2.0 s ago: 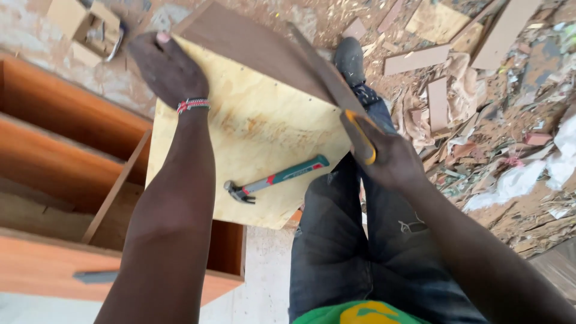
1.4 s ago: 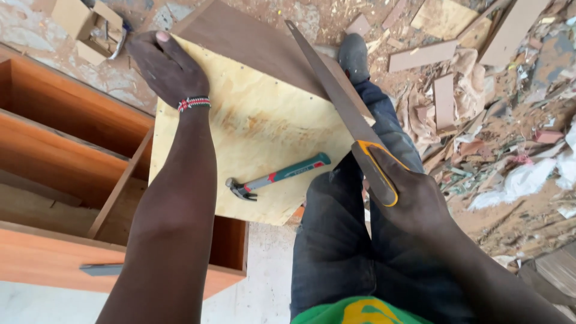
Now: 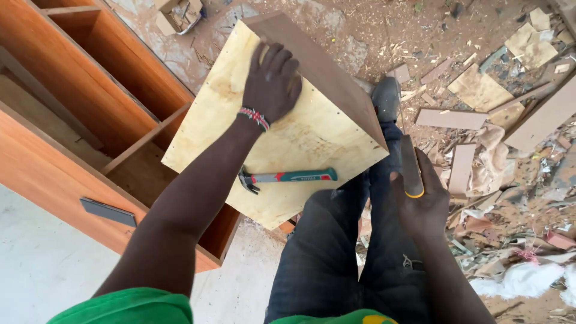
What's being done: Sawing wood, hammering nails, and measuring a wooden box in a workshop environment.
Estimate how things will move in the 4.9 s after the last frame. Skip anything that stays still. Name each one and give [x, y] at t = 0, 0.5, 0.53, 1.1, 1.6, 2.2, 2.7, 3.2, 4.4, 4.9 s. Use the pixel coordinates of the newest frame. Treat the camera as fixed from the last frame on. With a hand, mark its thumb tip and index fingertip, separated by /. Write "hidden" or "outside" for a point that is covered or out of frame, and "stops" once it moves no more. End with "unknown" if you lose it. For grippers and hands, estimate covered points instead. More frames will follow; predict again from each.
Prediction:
open wooden box with plywood base: [281, 124] [273, 125] [272, 124] [260, 118] [258, 120] [257, 118] [263, 121] [265, 115] [276, 117] [289, 122]
hand saw with black and orange handle: [404, 131] [316, 110] [300, 108] [253, 65] [241, 79] [239, 51] [255, 22] [247, 32] [309, 113] [399, 138]
left hand: [296, 76]/[295, 65] [236, 43]/[230, 46] [235, 43]/[230, 46] [235, 41]/[231, 40] [233, 41]/[230, 43] [232, 40]/[230, 40] [234, 41]/[232, 41] [234, 41]/[232, 40] [229, 38]/[228, 37] [226, 48]/[230, 4]
right hand: [397, 173]/[412, 144] [311, 181]/[336, 136] [296, 179]/[319, 132] [231, 117]/[260, 75] [207, 156]/[250, 103] [213, 115]/[244, 73] [242, 69]/[257, 38] [229, 89]/[254, 51] [300, 191]/[322, 143] [396, 172]/[406, 153]

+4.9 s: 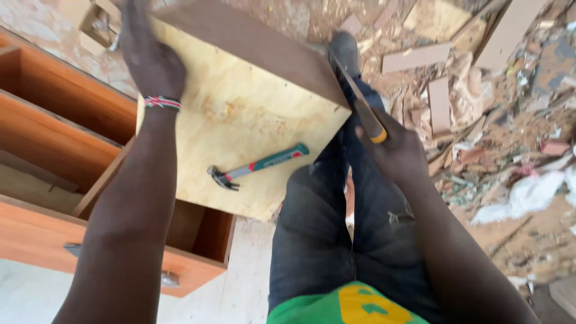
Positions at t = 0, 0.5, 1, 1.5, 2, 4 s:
open wooden box with plywood base: [245, 110] [223, 131] [186, 146] [175, 169] [204, 180] [204, 180]
hand saw with black and orange handle: [356, 95] [376, 90] [276, 81] [285, 31] hidden hidden
left hand: [150, 51]/outside [185, 40]/[189, 31] [157, 28]/[149, 17] [171, 19]/[170, 9] [242, 112]/[204, 129] [294, 185]/[311, 192]
right hand: [360, 131]/[368, 108] [382, 141]/[392, 111] [313, 151]/[316, 104] [387, 134]/[362, 112] unknown

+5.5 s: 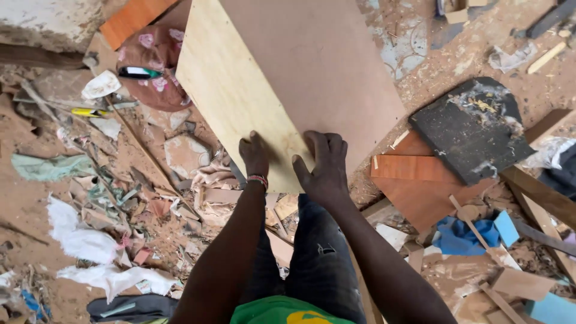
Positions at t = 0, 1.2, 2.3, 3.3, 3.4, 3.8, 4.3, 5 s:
open wooden box with plywood base: [284, 86] [190, 138] [289, 93] [311, 97] [316, 98] [349, 116] [328, 99] [335, 131]
left hand: [253, 131]/[253, 140] [182, 170]/[178, 174] [242, 59]/[225, 24] [339, 135]/[327, 100] [339, 130]/[327, 100] [336, 154]/[331, 106] [313, 133]/[309, 127] [320, 131]/[311, 124]
right hand: [294, 162]/[305, 136] [310, 149]/[326, 153] [288, 152]/[298, 152] [247, 189]/[273, 174] [252, 197]/[274, 175] [262, 196]/[274, 176] [269, 192]/[270, 183] [263, 198]/[264, 191]

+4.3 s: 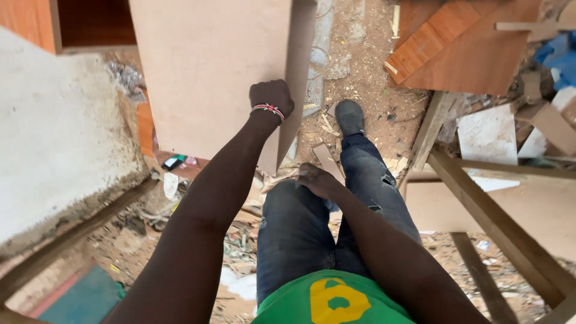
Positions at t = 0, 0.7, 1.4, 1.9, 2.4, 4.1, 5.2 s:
open wooden box with plywood base: [223, 76] [232, 107] [255, 130] [249, 158] [249, 158] [249, 158] [196, 71]
black and yellow tape measure: hidden hidden hidden hidden outside hidden [353, 295]
left hand: [286, 100]/[281, 98] [281, 96]/[274, 96] [295, 104]/[285, 101] [395, 248]/[391, 232] outside/[469, 274] [306, 249]/[305, 247] [272, 89]/[239, 70]
right hand: [295, 177]/[296, 168] [292, 185]/[294, 178] [334, 217]/[331, 209] [386, 241]/[373, 226] outside/[449, 292] unknown

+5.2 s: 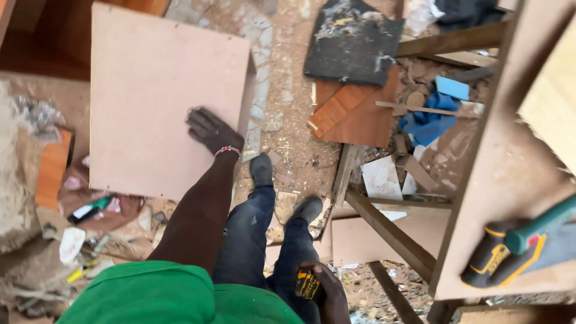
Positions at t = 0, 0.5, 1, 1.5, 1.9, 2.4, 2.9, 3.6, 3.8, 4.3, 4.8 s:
open wooden box with plywood base: [169, 101] [164, 105] [225, 111] [214, 93] [215, 106] [217, 124] stops
black and yellow tape measure: [309, 283] [329, 278] [329, 266] [326, 255] [312, 229] [244, 189] [264, 190] [194, 197] [202, 201] [212, 198] [218, 191]
left hand: [225, 127]/[199, 108] [164, 116]/[135, 92] [145, 93]/[146, 89] [134, 56]/[132, 55] unknown
right hand: [320, 267]/[305, 265] [339, 258]/[323, 253] [341, 248]/[325, 245] [343, 245]/[325, 244] [326, 219]/[321, 223] [253, 164]/[246, 171] [269, 179]/[271, 176] [284, 56]/[283, 57] [287, 53]/[288, 52] [289, 47]/[289, 47] [299, 43]/[299, 36]

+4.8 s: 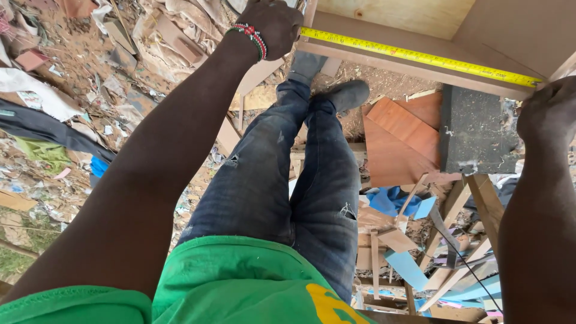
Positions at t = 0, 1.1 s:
left hand: [297, 27]/[294, 30] [297, 33]/[290, 45]

